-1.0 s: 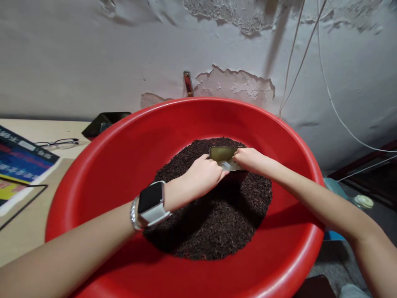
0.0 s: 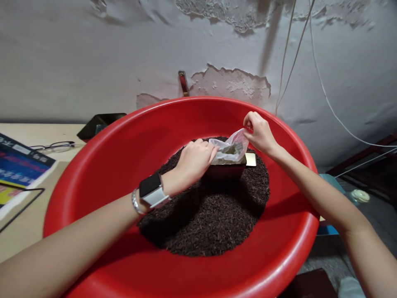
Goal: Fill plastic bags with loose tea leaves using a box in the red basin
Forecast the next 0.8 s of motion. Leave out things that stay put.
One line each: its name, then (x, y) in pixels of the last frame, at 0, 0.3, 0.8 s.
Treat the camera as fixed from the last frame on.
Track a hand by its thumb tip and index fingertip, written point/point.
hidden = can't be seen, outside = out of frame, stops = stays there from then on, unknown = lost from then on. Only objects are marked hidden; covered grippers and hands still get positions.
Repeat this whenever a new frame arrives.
clear plastic bag: (230, 149) (223, 146) (224, 156)
left hand: (219, 150)/(212, 154) (206, 153)/(209, 143) (205, 164)/(214, 148)
right hand: (244, 130)/(241, 131) (241, 155)/(235, 143) (240, 172)/(236, 150)

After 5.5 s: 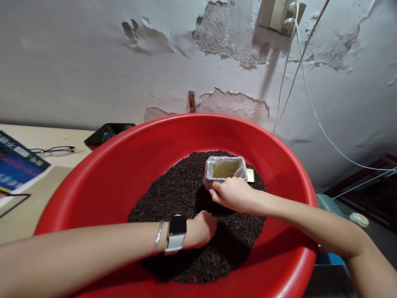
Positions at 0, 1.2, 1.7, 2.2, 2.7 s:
right hand: (211, 192)/(217, 192) (223, 160)/(224, 157) (218, 170)/(218, 166) (225, 164)/(221, 163) (235, 157)/(227, 155)

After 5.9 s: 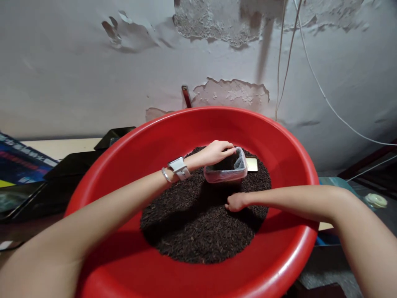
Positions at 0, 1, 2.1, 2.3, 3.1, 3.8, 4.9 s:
left hand: (237, 149)/(236, 154) (208, 176)/(212, 180) (210, 184)/(213, 186) (209, 185)/(212, 186) (208, 184)/(211, 185) stops

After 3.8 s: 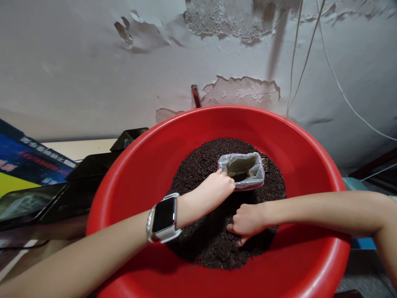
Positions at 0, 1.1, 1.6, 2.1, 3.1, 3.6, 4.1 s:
right hand: (236, 249)/(234, 230) (234, 157)/(235, 158) (233, 166)/(241, 171) (255, 255)/(229, 224) (234, 175)/(236, 169) (233, 187)/(237, 187) (251, 262)/(222, 228)

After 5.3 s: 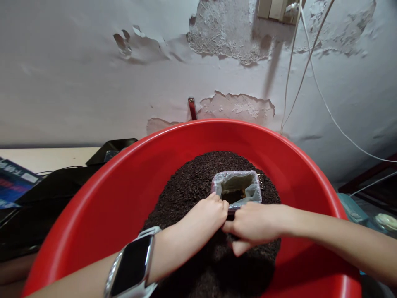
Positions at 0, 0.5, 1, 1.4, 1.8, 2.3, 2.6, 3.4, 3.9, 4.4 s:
right hand: (230, 257)/(227, 235) (230, 187)/(232, 180) (225, 231)/(232, 228) (264, 285)/(227, 241) (247, 270)/(230, 242) (234, 266)/(230, 243) (227, 207)/(230, 195) (228, 200)/(228, 197) (236, 245)/(233, 227) (253, 297)/(221, 247)

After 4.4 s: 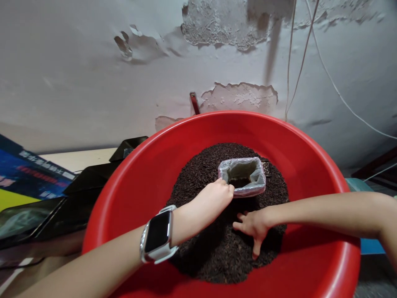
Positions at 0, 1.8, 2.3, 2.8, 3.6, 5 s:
rectangular metal tin box: (242, 180) hidden (243, 180) (242, 181) (241, 176) (243, 195)
clear plastic bag: (242, 175) hidden (243, 175) (242, 177) (240, 171) (242, 192)
right hand: (262, 266)/(231, 227) (236, 212)/(244, 213) (224, 246)/(211, 218) (234, 291)/(219, 241) (249, 211)/(243, 197) (242, 183)/(239, 176)

